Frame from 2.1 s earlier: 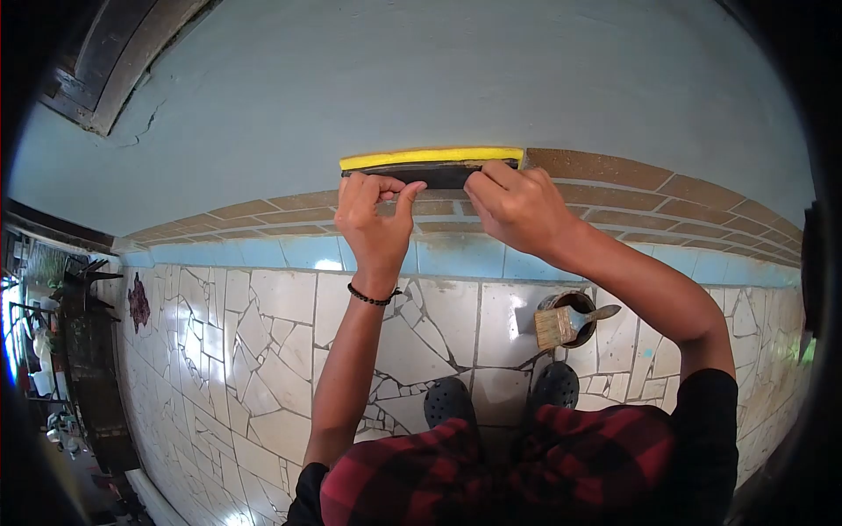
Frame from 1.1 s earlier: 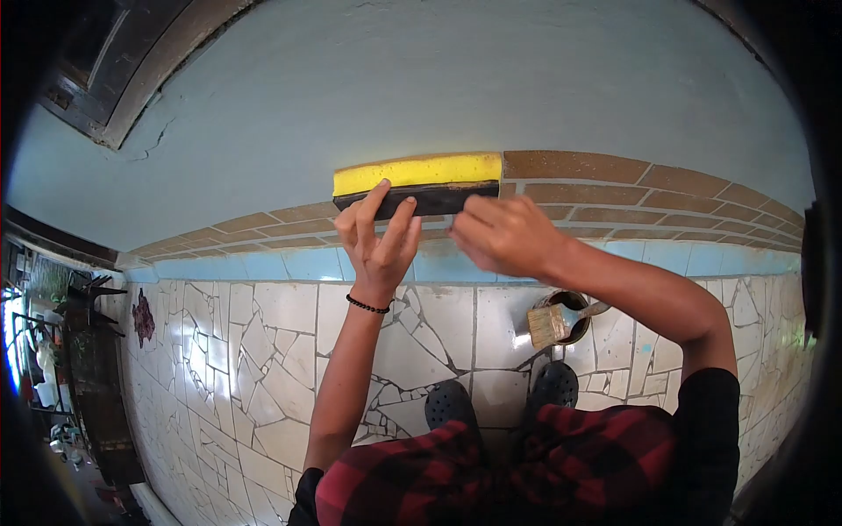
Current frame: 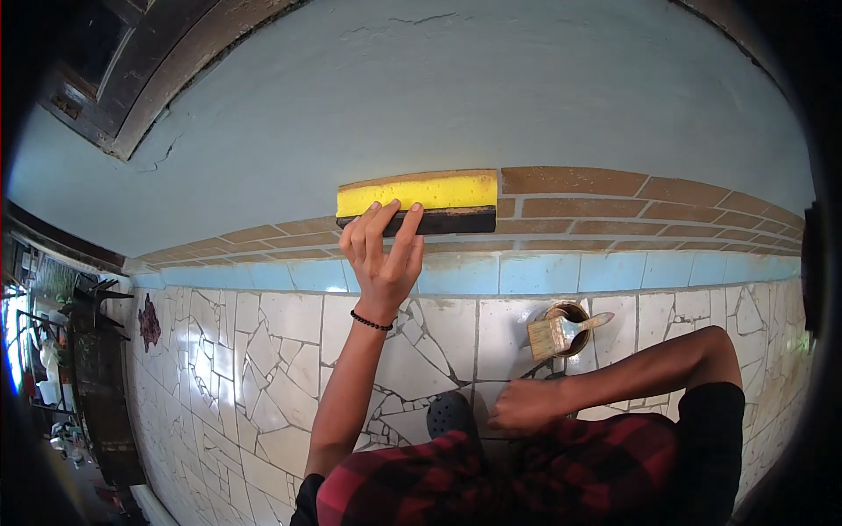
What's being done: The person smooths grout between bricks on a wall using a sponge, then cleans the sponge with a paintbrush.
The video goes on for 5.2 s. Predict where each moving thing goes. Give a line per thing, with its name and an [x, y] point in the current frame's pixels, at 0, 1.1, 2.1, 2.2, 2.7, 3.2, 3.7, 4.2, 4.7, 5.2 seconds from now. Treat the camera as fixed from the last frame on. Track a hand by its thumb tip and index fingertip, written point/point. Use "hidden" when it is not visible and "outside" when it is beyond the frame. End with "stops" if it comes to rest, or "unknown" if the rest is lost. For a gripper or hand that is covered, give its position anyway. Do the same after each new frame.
yellow sponge with black backing: [417, 201] [316, 287] [280, 276] [278, 270] [274, 245] [265, 239] [286, 232] [286, 225] stops
left hand: [410, 235]/[419, 209] [297, 299]/[307, 286] [255, 281]/[280, 285] [257, 274]/[280, 278] [258, 250]/[279, 246] [258, 244]/[275, 242] [275, 239]/[290, 242] [273, 235]/[293, 234] stops
right hand: [506, 428]/[506, 421] [512, 424]/[514, 415] [520, 366]/[517, 357] [513, 372]/[510, 364] [350, 337]/[367, 338] [297, 247]/[316, 263] [325, 230]/[341, 249] [325, 225]/[342, 244] [331, 225]/[340, 240] [331, 225]/[338, 239]

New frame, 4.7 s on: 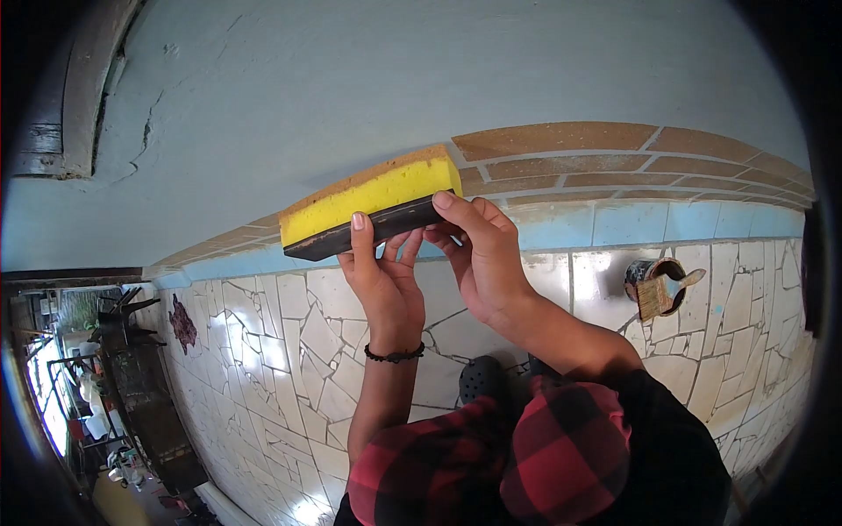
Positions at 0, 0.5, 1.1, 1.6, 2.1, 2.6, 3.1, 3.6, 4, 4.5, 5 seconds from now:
left hand: [349, 219]/[368, 208] [349, 218]/[366, 209] [349, 218]/[370, 203] [349, 216]/[365, 202] [350, 213]/[359, 202] [350, 210]/[359, 203] [348, 209]/[361, 200] [338, 207]/[369, 199] [324, 218]/[375, 206] [323, 221]/[371, 212] [318, 215]/[365, 257]
right hand: [447, 196]/[461, 216] [446, 197]/[455, 215] [444, 195]/[455, 211] [448, 193]/[448, 206] [443, 190]/[461, 209] [446, 190]/[442, 197] [439, 191]/[452, 204] [437, 192]/[453, 206] [440, 193]/[442, 199] [438, 195]/[459, 210] [435, 194]/[459, 211]

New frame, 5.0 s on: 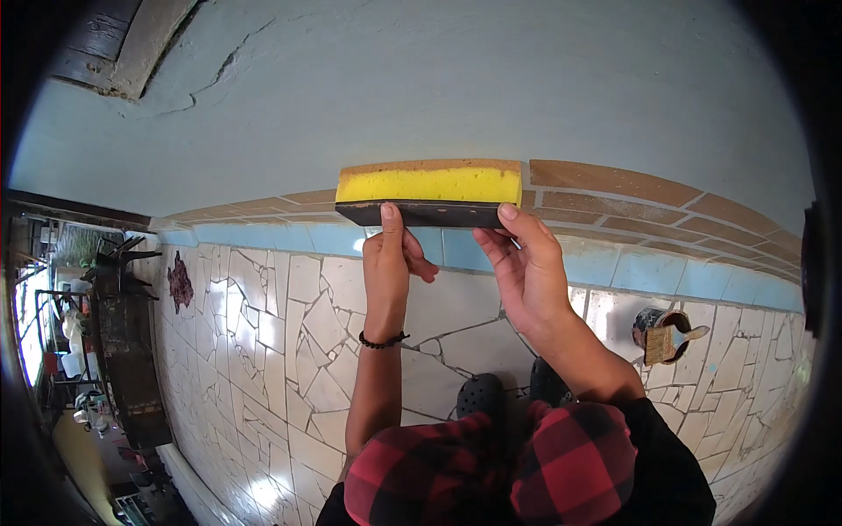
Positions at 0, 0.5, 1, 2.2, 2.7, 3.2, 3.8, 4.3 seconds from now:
left hand: [378, 202]/[413, 254] [386, 202]/[388, 235] [441, 228]/[397, 221] [456, 215]/[399, 216] [445, 215]/[399, 217] [422, 214]/[396, 220] [417, 196]/[402, 206] [410, 193]/[397, 211]
right hand: [505, 208]/[521, 230] [505, 209]/[522, 228] [503, 209]/[522, 229] [461, 352]/[474, 338] [467, 274]/[459, 269] [468, 264]/[443, 245] [468, 243]/[447, 224] [463, 240]/[446, 223]

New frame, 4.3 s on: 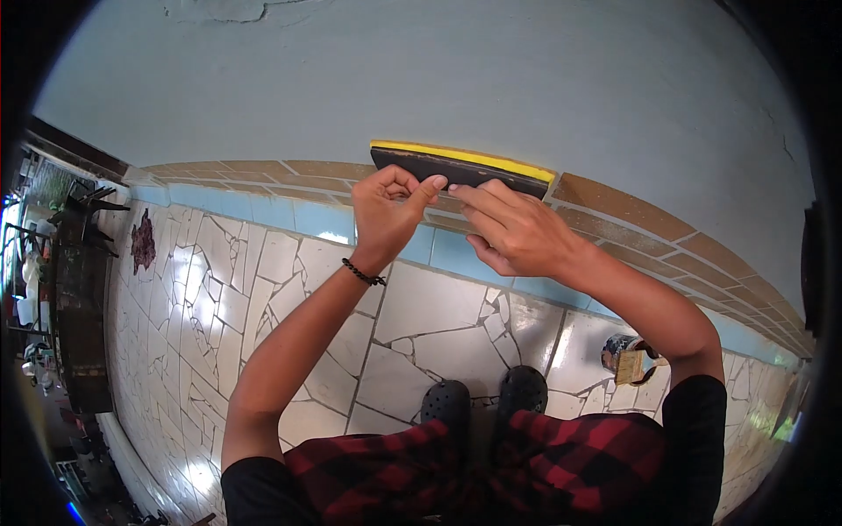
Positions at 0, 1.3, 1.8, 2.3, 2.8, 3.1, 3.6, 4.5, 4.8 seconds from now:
right hand: [481, 236]/[472, 216] [483, 236]/[484, 226] [489, 238]/[491, 231] [490, 242]/[500, 237] [500, 239]/[507, 234] [496, 240]/[506, 235] [486, 241]/[489, 229] stops

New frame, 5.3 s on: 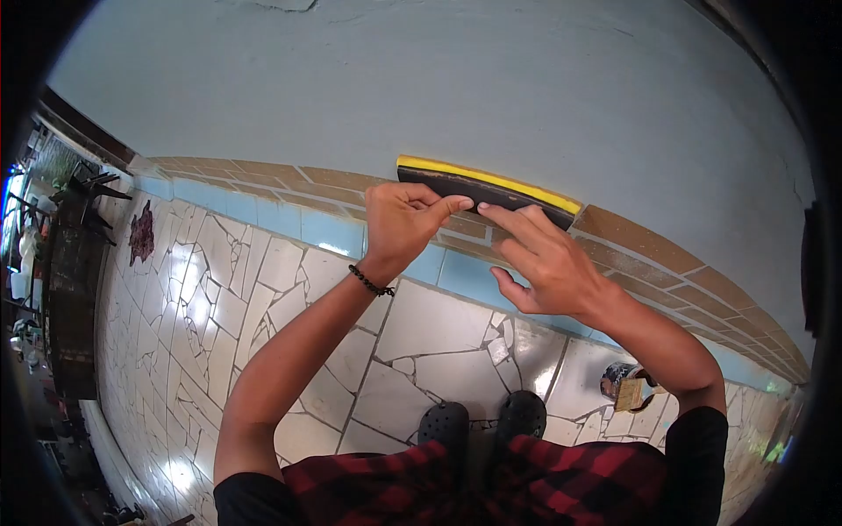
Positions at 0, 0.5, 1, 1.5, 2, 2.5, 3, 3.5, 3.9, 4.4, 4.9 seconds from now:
right hand: [504, 270]/[512, 257] [507, 270]/[515, 260] [505, 272]/[514, 261] [507, 271]/[517, 261] [501, 290]/[511, 279] [506, 278]/[514, 269] [507, 268]/[514, 259] [509, 271]/[516, 263] [512, 266]/[520, 259] [503, 272]/[513, 262] [505, 264]/[513, 255]

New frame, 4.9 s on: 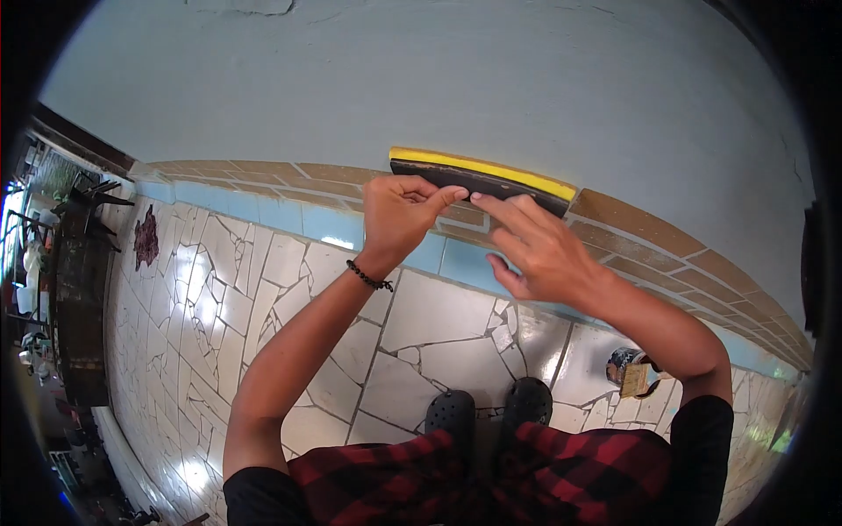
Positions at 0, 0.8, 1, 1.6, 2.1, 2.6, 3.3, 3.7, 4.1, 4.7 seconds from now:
yellow sponge with black backing: [483, 178] [479, 193] [480, 194] [480, 194] [478, 195] [443, 220] [417, 253] [456, 229] [465, 213] [470, 205]
left hand: [457, 190]/[448, 198] [454, 224]/[448, 182] [449, 224]/[457, 189] [454, 222]/[483, 193] [453, 222]/[481, 195] [412, 255]/[386, 210] [409, 265]/[424, 250] [454, 250]/[443, 230] [427, 211]/[429, 218] [432, 200]/[434, 208]
right hand: [502, 251]/[508, 242] [502, 324]/[510, 317] [506, 392]/[507, 380] [529, 417]/[518, 401] [528, 417]/[517, 403] [511, 416]/[503, 404] [475, 349]/[500, 335] [524, 267]/[533, 277] [530, 250]/[530, 257] [539, 245]/[538, 256]

